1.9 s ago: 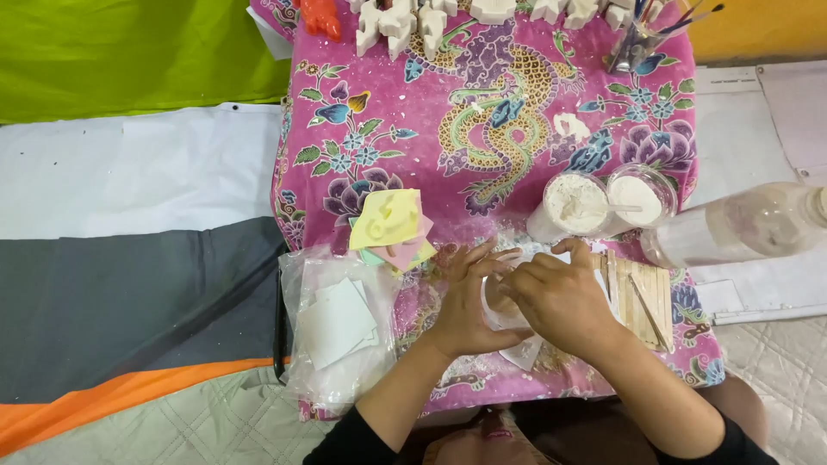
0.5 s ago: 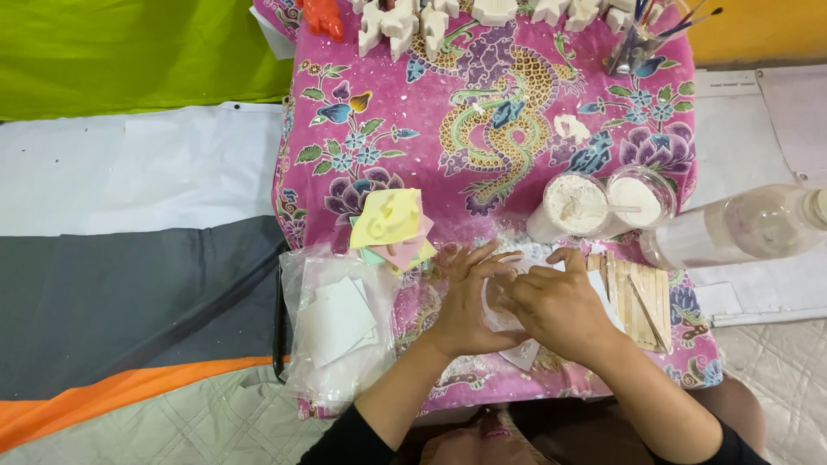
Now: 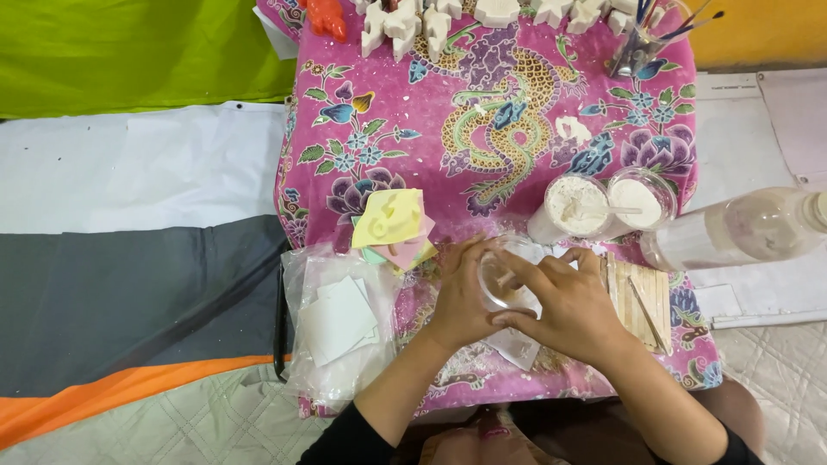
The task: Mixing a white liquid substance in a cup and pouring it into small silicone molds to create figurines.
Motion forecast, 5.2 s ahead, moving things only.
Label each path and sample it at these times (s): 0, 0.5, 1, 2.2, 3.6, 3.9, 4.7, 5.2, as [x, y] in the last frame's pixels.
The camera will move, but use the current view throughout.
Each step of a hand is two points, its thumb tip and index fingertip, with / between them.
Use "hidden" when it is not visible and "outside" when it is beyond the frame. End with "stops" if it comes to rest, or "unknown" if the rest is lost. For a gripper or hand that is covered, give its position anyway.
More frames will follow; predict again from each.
clear plastic mixing cup: [501, 276] [507, 243] [506, 215] stops
clear plastic spoon: [508, 283] [515, 248] [522, 214] stops
green silicone mold: [371, 256] [371, 256] [371, 256] [371, 256] [456, 323] [478, 313] [499, 306] [489, 300]
left hand: [525, 314]/[498, 247] [352, 248]/[333, 229] [373, 229]/[363, 226] [391, 232]/[376, 230] [367, 233]/[368, 220] [369, 234]/[360, 220] [474, 303]/[469, 277] [465, 304]/[459, 284]
right hand: [499, 314]/[500, 252] [524, 258]/[494, 249] [512, 241]/[499, 225] [423, 273]/[414, 265] [469, 331]/[465, 302] [485, 317]/[494, 294] [515, 289]/[505, 302] [511, 304]/[512, 281]

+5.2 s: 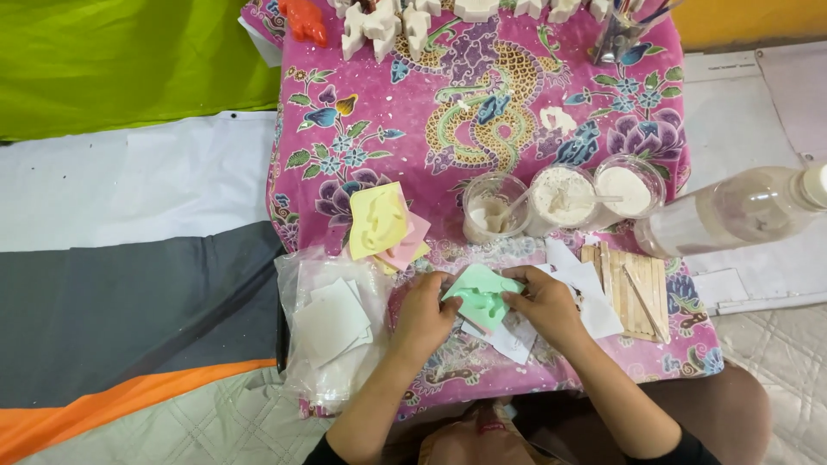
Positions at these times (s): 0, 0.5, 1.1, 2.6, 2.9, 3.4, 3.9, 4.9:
clear plastic mixing cup: [494, 208] [494, 208] [497, 206] [474, 257] [466, 253] [463, 255] [444, 240] [400, 251]
clear plastic spoon: [513, 207] [513, 207] [513, 207] [490, 264] [491, 261] [494, 256] [497, 235] [511, 263]
green silicone mold: [482, 296] [474, 273] stops
left hand: [460, 301]/[452, 281] [452, 288]/[438, 266] [523, 245]/[472, 173] [511, 289]/[479, 243] [511, 279]/[489, 248] [491, 276]/[440, 230] [476, 265]/[413, 216] [438, 274]/[362, 228]
right hand: [505, 299]/[506, 276] [514, 268]/[515, 254] [518, 253]/[519, 254] [511, 268]/[499, 263] [512, 268]/[501, 266] [533, 258]/[523, 255] [563, 235]/[553, 231] [556, 252]/[549, 251]

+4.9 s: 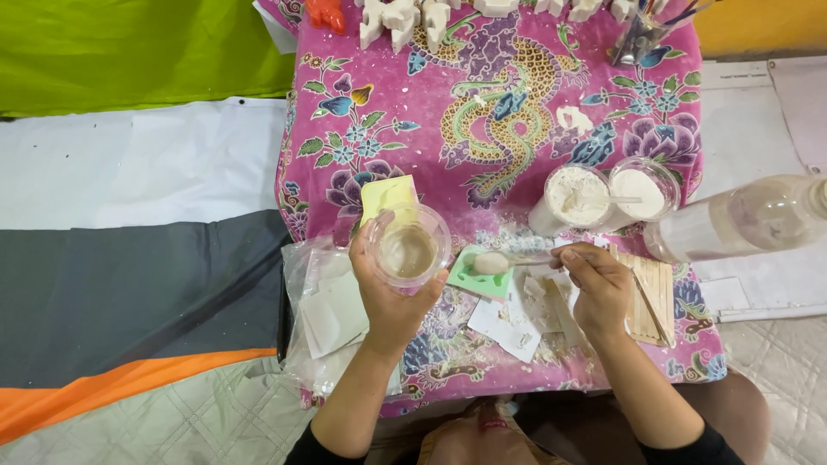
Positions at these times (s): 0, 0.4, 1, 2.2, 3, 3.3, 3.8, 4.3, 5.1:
clear plastic mixing cup: [408, 247] [413, 247] [423, 253] [442, 266] [436, 272] [432, 272] [434, 271] [455, 278] [458, 281]
clear plastic spoon: [516, 262] [506, 273] [510, 292] [546, 267] [463, 282] [461, 283] [462, 281] [486, 288] [481, 289]
green silicone mold: [481, 271] [481, 271] [481, 271] [481, 271] [491, 275] [489, 257] stops
left hand: [449, 271]/[374, 221] [451, 271]/[378, 221] [461, 283]/[389, 227] [474, 302]/[416, 236] [472, 307]/[407, 242] [469, 308]/[401, 242] [473, 307]/[406, 241] [490, 315]/[431, 248] [502, 315]/[475, 272]
right hand: [566, 253]/[559, 252] [533, 286]/[530, 287] [532, 321]/[519, 318] [626, 299]/[623, 292] [507, 271]/[518, 248] [516, 250]/[528, 241] [513, 256]/[521, 246] [487, 319]/[502, 275] [508, 301]/[497, 292]

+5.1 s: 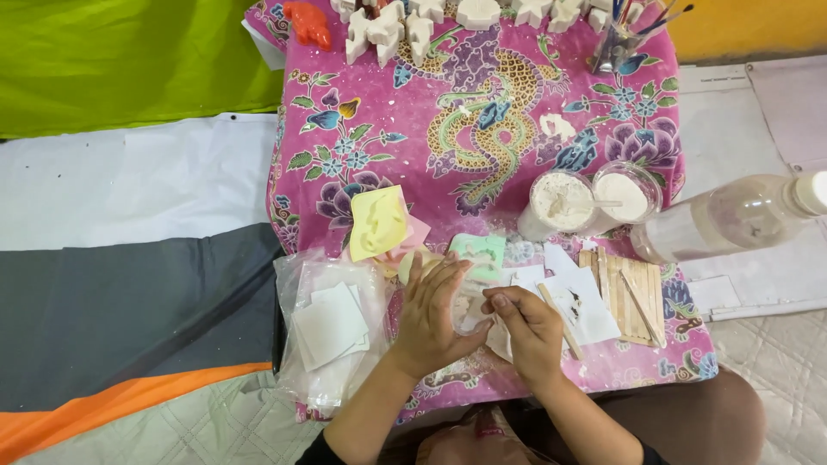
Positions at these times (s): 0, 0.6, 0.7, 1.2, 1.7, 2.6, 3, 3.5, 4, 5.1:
clear plastic mixing cup: [448, 284] [450, 273] [447, 271] [403, 271] [406, 272] [427, 277] [452, 285] [457, 282] [423, 270] [413, 275]
clear plastic spoon: [473, 292] [474, 274] [480, 270] [524, 254] [512, 253] [539, 254] [472, 296] [482, 282] [525, 259] [501, 259]
left hand: [493, 316]/[465, 274] [482, 306]/[428, 246] [478, 303]/[424, 242] [439, 296]/[368, 246] [443, 299]/[374, 248] [464, 307]/[400, 249] [494, 322]/[457, 275] [492, 303]/[446, 260] [461, 298]/[395, 248] [448, 302]/[380, 249]
right hand: [498, 302]/[488, 294] [537, 269]/[523, 270] [548, 265]/[535, 265] [598, 249]/[587, 250] [551, 251]/[540, 256] [624, 266]/[608, 268] [489, 314]/[487, 302] [536, 287]/[522, 285] [610, 260]/[594, 260] [529, 261]/[526, 265]

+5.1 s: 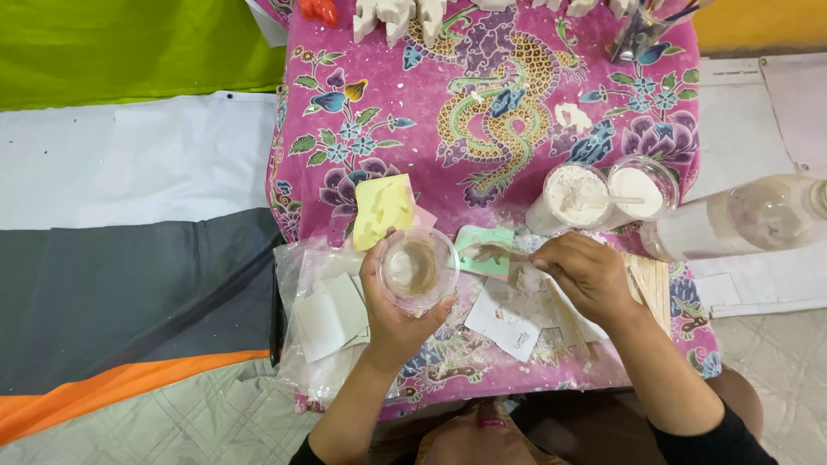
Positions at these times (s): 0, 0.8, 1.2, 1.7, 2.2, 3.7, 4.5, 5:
clear plastic mixing cup: [417, 269] [423, 269] [427, 270] [433, 272] [456, 279] [409, 271] stops
clear plastic spoon: [509, 254] [510, 252] [509, 257] [559, 251] [476, 297] [536, 247] [533, 251] [511, 247]
left hand: [453, 298]/[385, 241] [460, 300]/[391, 240] [464, 304]/[395, 243] [465, 306]/[408, 241] [501, 319]/[477, 272] [449, 298]/[379, 246] stops
right hand: [538, 258]/[535, 262] [527, 245]/[530, 253] [525, 255]/[527, 263] [640, 271]/[625, 277] [492, 312]/[488, 307] [595, 237]/[585, 240] [567, 243]/[559, 250] [548, 240]/[539, 249]

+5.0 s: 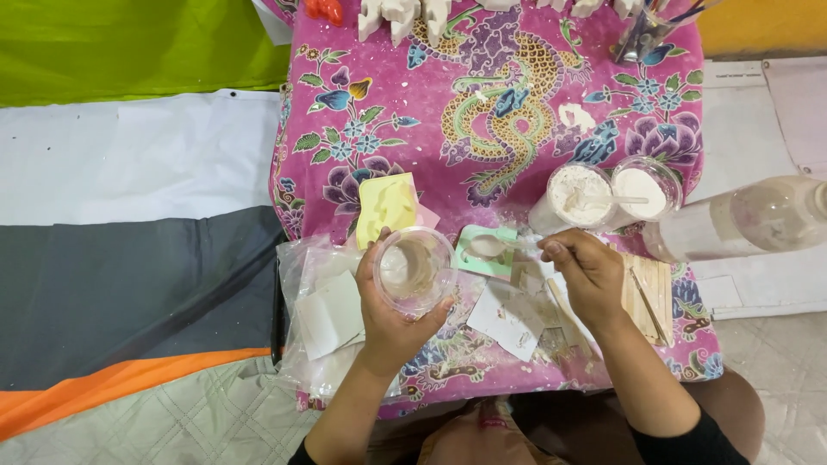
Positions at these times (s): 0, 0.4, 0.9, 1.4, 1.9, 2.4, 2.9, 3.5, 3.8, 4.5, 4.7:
clear plastic spoon: [513, 247] [499, 260] [497, 259] [497, 259] [497, 264] [500, 261] [495, 262] [522, 256] [522, 254] [523, 260] [534, 255]
right hand: [549, 240]/[540, 249] [521, 257]/[517, 264] [521, 265]/[518, 271] [521, 263]/[518, 271] [527, 271]/[523, 279] [528, 262]/[526, 269] [520, 268]/[517, 276] [558, 259]/[554, 269] [543, 249]/[541, 258] [544, 254]/[544, 265] [576, 261]/[569, 277]

